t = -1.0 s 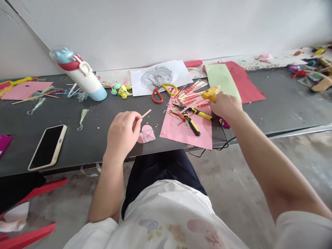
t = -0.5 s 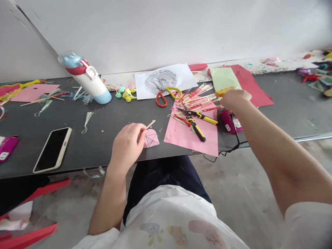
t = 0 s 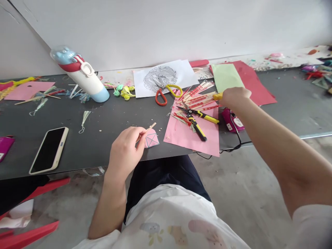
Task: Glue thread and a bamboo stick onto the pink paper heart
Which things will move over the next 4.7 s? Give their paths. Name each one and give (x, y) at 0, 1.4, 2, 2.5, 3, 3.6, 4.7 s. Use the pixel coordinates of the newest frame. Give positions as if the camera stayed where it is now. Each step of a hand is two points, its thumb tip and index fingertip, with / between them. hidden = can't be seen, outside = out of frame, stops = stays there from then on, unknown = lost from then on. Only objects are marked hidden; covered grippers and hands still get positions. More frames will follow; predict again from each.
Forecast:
bamboo stick: (148, 129) (153, 142) (153, 142) (154, 143) (168, 147) (195, 141) (167, 102)
yellow and black pliers: (197, 120) (197, 118) (202, 119) (219, 124) (223, 121) (214, 119) (223, 129)
pale green thread tassel: (192, 127) (192, 127) (201, 136) (218, 145) (226, 146) (213, 138) (196, 113)
left hand: (143, 135)/(146, 135) (150, 146)/(152, 145) (154, 142)/(153, 141) (157, 130)/(150, 129) (177, 135)/(171, 128) (219, 130)/(204, 122) (177, 99)/(177, 95)
right hand: (217, 99)/(228, 98) (197, 129)/(204, 126) (207, 134)/(213, 129) (221, 137)/(223, 124) (228, 135)/(221, 126) (216, 131)/(217, 121) (229, 141)/(223, 132)

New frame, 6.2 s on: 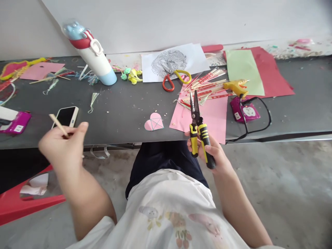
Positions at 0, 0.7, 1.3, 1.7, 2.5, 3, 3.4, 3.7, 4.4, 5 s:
bamboo stick: hidden (150, 128) (141, 115) (144, 122) (159, 134) (160, 137) (159, 138) (159, 138) (157, 138) (151, 140)
yellow and black pliers: (198, 130) (187, 139) (188, 146) (183, 153) (186, 150) (184, 153) (184, 154) (184, 155) (184, 158) (183, 159)
right hand: (203, 145)/(193, 131) (191, 157)/(182, 141) (189, 161)/(183, 148) (181, 170)/(182, 146) (181, 166)/(188, 143) (180, 168)/(187, 145) (180, 170)/(186, 146) (180, 171)/(186, 146) (181, 176)/(183, 149) (188, 177)/(178, 154)

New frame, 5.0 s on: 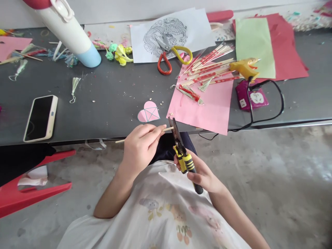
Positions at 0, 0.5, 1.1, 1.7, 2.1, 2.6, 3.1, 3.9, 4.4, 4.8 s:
bamboo stick: (145, 135) (144, 138) (145, 140) (142, 145) (142, 146) (143, 128) (137, 111) (137, 109) (132, 110) (144, 121)
yellow and black pliers: (182, 154) (181, 152) (180, 155) (178, 155) (177, 156) (186, 135) (185, 128) (174, 109) (164, 108) (160, 103)
left hand: (161, 133)/(167, 127) (161, 134)/(165, 128) (161, 137)/(166, 136) (158, 139)/(164, 135) (159, 141)/(163, 139) (159, 123)/(163, 124) (152, 106)/(157, 107) (146, 109)/(153, 107) (140, 110)/(147, 105) (161, 117)/(159, 119)
right hand: (187, 174)/(176, 148) (186, 169)/(174, 149) (185, 171)/(175, 163) (173, 183)/(170, 163) (175, 173)/(175, 169) (178, 154)/(182, 152) (178, 144)/(181, 142) (185, 116)/(180, 120) (175, 114)/(171, 116) (168, 108)/(165, 112)

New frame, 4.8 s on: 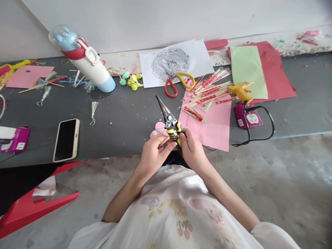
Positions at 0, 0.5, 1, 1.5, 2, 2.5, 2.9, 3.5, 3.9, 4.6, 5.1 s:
bamboo stick: (161, 145) (169, 147) (170, 146) hidden hidden hidden hidden hidden (155, 135) stops
yellow and black pliers: (173, 129) (173, 128) (173, 128) (173, 131) (180, 130) (179, 131) (184, 131) (193, 140) (188, 145) stops
left hand: (176, 142)/(172, 142) (180, 144)/(176, 149) (181, 140)/(175, 149) (182, 141)/(177, 153) (181, 144)/(175, 157) (183, 141)/(177, 152) (186, 138)/(183, 151) (175, 134)/(180, 138) (170, 131)/(172, 131) stops
right hand: (180, 134)/(177, 134) (180, 137)/(176, 138) (181, 136)/(177, 137) (181, 139)/(178, 141) (190, 138)/(188, 142) (186, 143)/(183, 137) (190, 159)/(182, 134) (198, 169)/(186, 147) (189, 168)/(184, 139) (187, 167)/(185, 140) (187, 167)/(185, 140)

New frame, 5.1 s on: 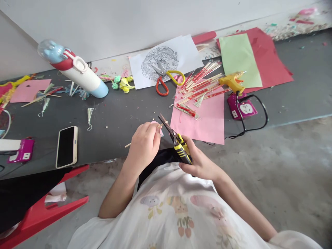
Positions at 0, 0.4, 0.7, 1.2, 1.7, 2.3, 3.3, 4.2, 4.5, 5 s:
bamboo stick: (144, 136) (144, 135) (145, 136) (145, 138) (145, 132) (142, 131) (157, 104) (149, 101) (150, 100) (147, 107)
yellow and black pliers: (178, 142) (178, 142) (178, 142) (177, 143) (177, 142) (176, 143) (187, 128) (180, 127) (182, 127) (179, 131)
left hand: (159, 129)/(161, 131) (159, 129)/(161, 131) (159, 129)/(162, 132) (159, 130)/(162, 134) (159, 127)/(161, 130) (158, 123)/(160, 122) (193, 164)/(178, 136) (189, 161)/(174, 133) (189, 160)/(181, 142) (191, 160)/(186, 147)
right hand: (180, 164)/(177, 137) (180, 163)/(177, 137) (180, 163)/(176, 138) (179, 162)/(176, 138) (176, 160)/(175, 139) (173, 161)/(172, 139) (178, 144)/(179, 137) (171, 142)/(172, 128) (173, 141)/(174, 133) (166, 149)/(170, 136)

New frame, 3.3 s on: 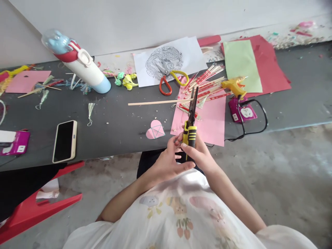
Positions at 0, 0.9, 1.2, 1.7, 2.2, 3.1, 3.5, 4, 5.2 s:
bamboo stick: (161, 102) (153, 99) (155, 98) (150, 105) (150, 113) (152, 115) (147, 128) (148, 124) (149, 130)
yellow and black pliers: (190, 128) (183, 127) (185, 126) (181, 130) (182, 134) (183, 128) (181, 137) (181, 138) (179, 134)
left hand: (194, 163)/(180, 136) (191, 160)/(176, 132) (190, 159)/(183, 141) (192, 160)/(188, 146) unknown
right hand: (181, 143)/(181, 137) (174, 140)/(175, 127) (176, 140)/(176, 132) (168, 147)/(172, 135) (172, 150)/(174, 141) (181, 147)/(184, 134) (180, 157)/(181, 144) (173, 157)/(178, 145) (180, 138)/(178, 144)

